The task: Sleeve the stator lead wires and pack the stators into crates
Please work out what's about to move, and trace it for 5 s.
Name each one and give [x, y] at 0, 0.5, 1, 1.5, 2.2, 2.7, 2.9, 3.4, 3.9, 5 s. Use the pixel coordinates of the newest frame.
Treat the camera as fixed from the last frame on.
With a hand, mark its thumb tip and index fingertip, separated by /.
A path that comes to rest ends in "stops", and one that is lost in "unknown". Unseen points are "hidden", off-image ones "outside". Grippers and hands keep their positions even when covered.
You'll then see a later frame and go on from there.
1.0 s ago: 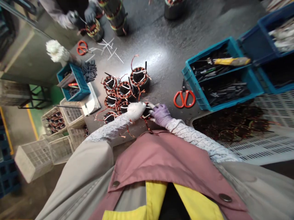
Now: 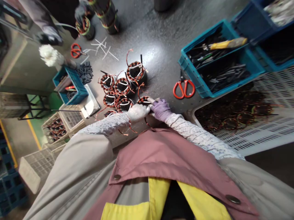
copper-wound stator: [145, 105] [146, 105] [143, 108] [143, 107] [144, 111] [141, 115] [140, 112] [142, 113] [141, 109] [142, 106]
copper-wound stator: [163, 3] [163, 3] [163, 3] [163, 3] [163, 3] [163, 3] [163, 3] [160, 26] [158, 43] [163, 100]
left hand: [146, 111]/[148, 109] [143, 113]/[143, 113] [153, 120]/[152, 121] [141, 113]/[141, 111] unknown
right hand: [150, 114]/[150, 108] [149, 115]/[148, 108] [150, 112]/[149, 110] [160, 100]/[159, 99] [149, 118]/[150, 114] [138, 97]/[137, 99] [135, 100]/[135, 101] unknown

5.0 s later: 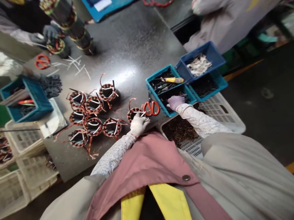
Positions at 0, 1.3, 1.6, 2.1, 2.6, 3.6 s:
left hand: [148, 122]/[146, 122] [144, 128]/[143, 127] [144, 129]/[143, 128] [145, 127]/[143, 126] [136, 118]/[139, 110] [130, 115]/[130, 114]
right hand: [166, 106]/[168, 105] [146, 119]/[148, 118] [145, 118]/[146, 118] [145, 117]/[145, 119] [139, 116]/[138, 110] [137, 127]/[136, 117]

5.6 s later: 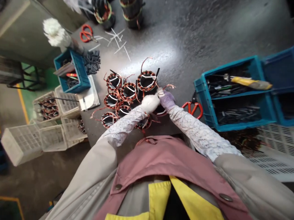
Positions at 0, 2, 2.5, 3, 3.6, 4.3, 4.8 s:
copper-wound stator: [159, 105] [152, 104] stops
dark marker pen: hidden hidden hidden hidden [240, 84] [154, 97] [160, 97]
left hand: [158, 101]/[157, 97] [203, 108]/[212, 113] [195, 126]/[193, 121] [179, 129]/[178, 124] [165, 138]/[166, 129] [131, 140]/[140, 139] [131, 139]/[138, 137]
right hand: [156, 88]/[155, 95] [265, 98]/[249, 96] outside outside [223, 90]/[229, 86] [145, 96]/[155, 96] [155, 103]/[159, 101]

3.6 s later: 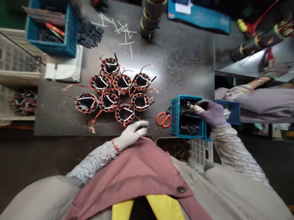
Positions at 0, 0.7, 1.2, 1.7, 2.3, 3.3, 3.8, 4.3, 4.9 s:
dark marker pen: [198, 106] [153, 91] [148, 99] [148, 79] [143, 76] [115, 61] [116, 63] [111, 70] [102, 82]
left hand: [147, 130]/[148, 124] [111, 128]/[119, 130] [110, 128]/[116, 129] [110, 128]/[116, 129] [107, 126]/[115, 129] [103, 128]/[112, 130] [102, 128]/[110, 129] [101, 128]/[111, 129] [100, 131]/[109, 131]
right hand: [190, 107]/[193, 106] [146, 88]/[153, 92] [142, 102]/[146, 102] [146, 77]/[148, 78] [140, 74]/[142, 76] [114, 58]/[114, 58] [114, 66]/[117, 65] unknown

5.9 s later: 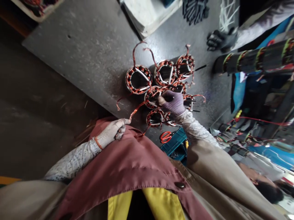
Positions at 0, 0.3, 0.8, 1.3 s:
dark marker pen: [166, 97] [165, 96] [145, 83] [202, 130]
left hand: [126, 121]/[130, 123] [124, 120]/[130, 122] [123, 119]/[128, 122] [149, 136]/[150, 119]
right hand: [159, 97]/[162, 99] [160, 96]/[162, 98] [137, 82]/[142, 81] [191, 121]/[190, 121]

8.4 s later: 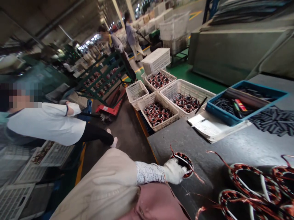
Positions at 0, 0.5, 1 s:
copper-wound stator: [182, 165] [184, 165] [177, 160]

